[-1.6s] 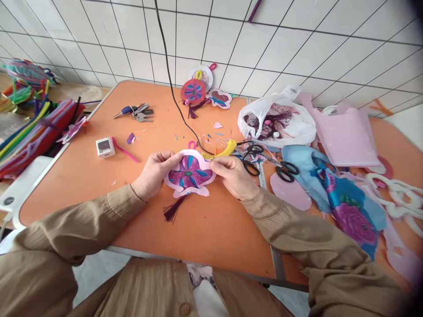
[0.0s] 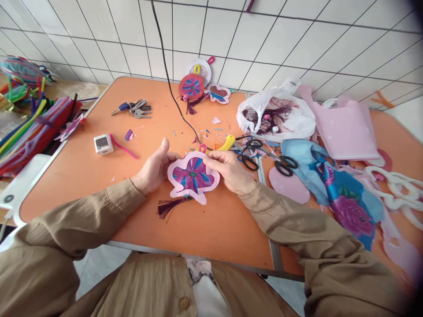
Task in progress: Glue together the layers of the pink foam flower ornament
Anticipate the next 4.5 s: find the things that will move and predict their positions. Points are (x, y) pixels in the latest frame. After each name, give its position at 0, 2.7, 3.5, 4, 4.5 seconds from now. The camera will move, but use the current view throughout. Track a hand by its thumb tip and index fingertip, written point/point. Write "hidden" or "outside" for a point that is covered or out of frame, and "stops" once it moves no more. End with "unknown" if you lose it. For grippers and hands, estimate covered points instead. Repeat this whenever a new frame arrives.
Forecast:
pink foam flower ornament with tassel: (193, 175) (187, 185) (184, 188) stops
yellow hot glue gun: (221, 148) (242, 171) (223, 175) (221, 175) (218, 172)
left hand: (174, 137)/(183, 164) (191, 175)/(190, 170) (184, 180)/(181, 178) stops
right hand: (201, 159)/(207, 169) (239, 181)/(244, 178) (217, 191)/(235, 179) (214, 189)/(236, 178) (211, 183)/(233, 175)

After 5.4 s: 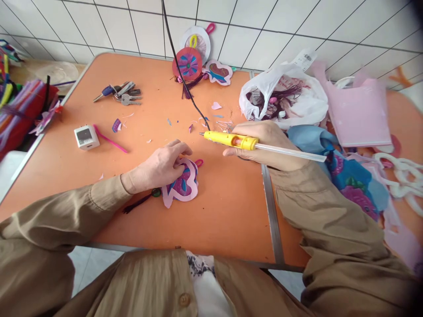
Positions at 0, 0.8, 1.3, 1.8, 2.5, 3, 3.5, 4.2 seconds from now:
pink foam flower ornament with tassel: (182, 180) (182, 181) (181, 180) (181, 180) (180, 178) (190, 170) (192, 168) (193, 163)
yellow hot glue gun: (231, 140) (222, 142) (215, 149) (218, 144) (218, 144) (218, 144) (218, 144) hidden
left hand: (181, 165)/(190, 158) (187, 155)/(190, 156) (186, 155)/(190, 159) (185, 154)/(191, 155) (198, 156)/(195, 156) (196, 142)/(181, 156) (198, 138)/(184, 155) (193, 132)/(176, 152)
right hand: (221, 151)/(246, 146) (225, 148)/(223, 145) (227, 141)/(214, 143) (210, 156)/(206, 162) (208, 157)/(204, 164) (208, 142)/(218, 164) (203, 147)/(217, 164) (204, 148)/(216, 161)

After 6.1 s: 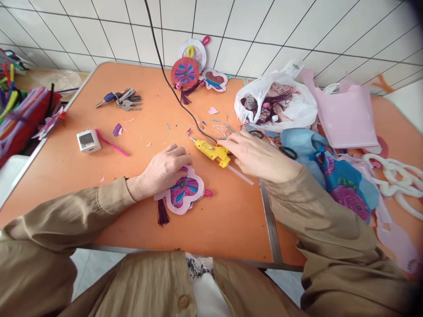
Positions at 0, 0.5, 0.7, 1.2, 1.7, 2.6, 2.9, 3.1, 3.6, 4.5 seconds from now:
yellow hot glue gun: (213, 151) (219, 130) (230, 131) (220, 164) (214, 170) (214, 162) (213, 149) (211, 151) (207, 149) (207, 149)
left hand: (184, 167)/(187, 167) (186, 168)/(186, 174) (184, 170)/(188, 178) (177, 177)/(185, 184) (179, 177)/(184, 184) (179, 177)/(184, 184) (175, 176)/(187, 182) (174, 175)/(188, 179) (175, 171)/(187, 162) (169, 164)/(175, 159)
right hand: (238, 152)/(220, 148) (231, 142)/(220, 132) (232, 141)/(222, 134) (215, 181)/(230, 169) (211, 186)/(231, 171) (211, 174)/(231, 164) (221, 150)/(214, 141) (228, 153)/(209, 141) (202, 182)/(200, 180) (193, 181)/(191, 175)

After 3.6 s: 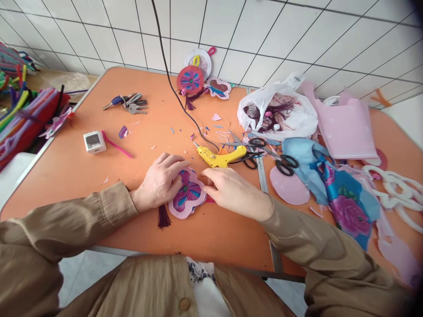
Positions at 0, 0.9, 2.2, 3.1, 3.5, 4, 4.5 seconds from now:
pink foam flower ornament with tassel: (186, 192) (182, 192) (202, 178) (202, 183) (199, 180) (201, 191) (196, 190)
left hand: (178, 175)/(191, 166) (173, 167)/(179, 162) (189, 170)/(187, 172) (199, 164)/(185, 182) (195, 159)/(181, 178) (203, 174)/(184, 184) (200, 172)/(179, 178)
right hand: (204, 186)/(203, 185) (195, 185)/(194, 180) (203, 164)/(206, 174) (203, 171)/(217, 174) (210, 179)/(219, 177) (206, 163)/(214, 173) (203, 170)/(214, 177)

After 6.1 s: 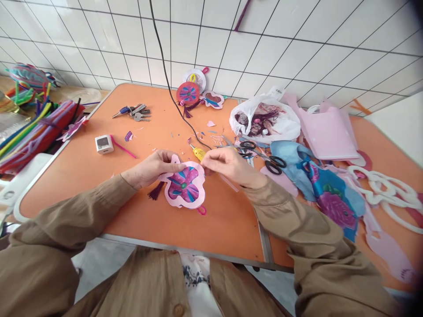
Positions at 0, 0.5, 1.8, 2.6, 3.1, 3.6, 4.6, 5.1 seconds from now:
pink foam flower ornament with tassel: (184, 186) (172, 188) (170, 189) (170, 191) (170, 190) (167, 189) (196, 180) (198, 180)
yellow hot glue gun: (204, 156) (209, 159) (210, 165) (197, 166) (202, 165) (219, 168) (227, 157) (227, 157)
left hand: (190, 168)/(176, 171) (179, 172)/(177, 169) (177, 173)/(171, 175) (176, 173)/(171, 174) (176, 172)/(172, 175) (171, 166)/(171, 164) (185, 163)/(177, 161) (201, 162)/(184, 177)
right hand: (202, 163)/(206, 171) (225, 156)/(209, 155) (215, 166)/(208, 166) (202, 170)/(210, 168) (209, 166)/(216, 165) (234, 161)/(210, 156) (199, 159)/(200, 168) (199, 161)/(201, 167)

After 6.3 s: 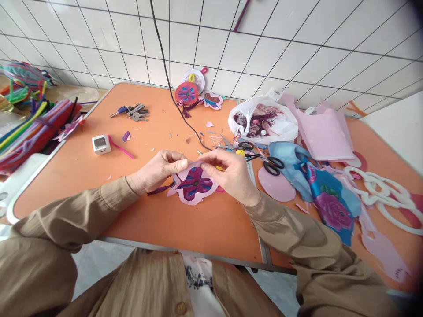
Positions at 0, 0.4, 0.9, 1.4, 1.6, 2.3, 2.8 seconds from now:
left hand: (195, 165)/(190, 175) (193, 168)/(189, 174) (193, 165)/(192, 170) (196, 166)/(194, 172) (196, 168)/(197, 171) (195, 172)/(201, 175) (197, 177)/(200, 184)
right hand: (199, 164)/(197, 164) (204, 165)/(195, 167) (203, 170)/(198, 170) (204, 164)/(202, 173) (204, 164)/(203, 172) (204, 168)/(196, 174) (201, 172)/(198, 182)

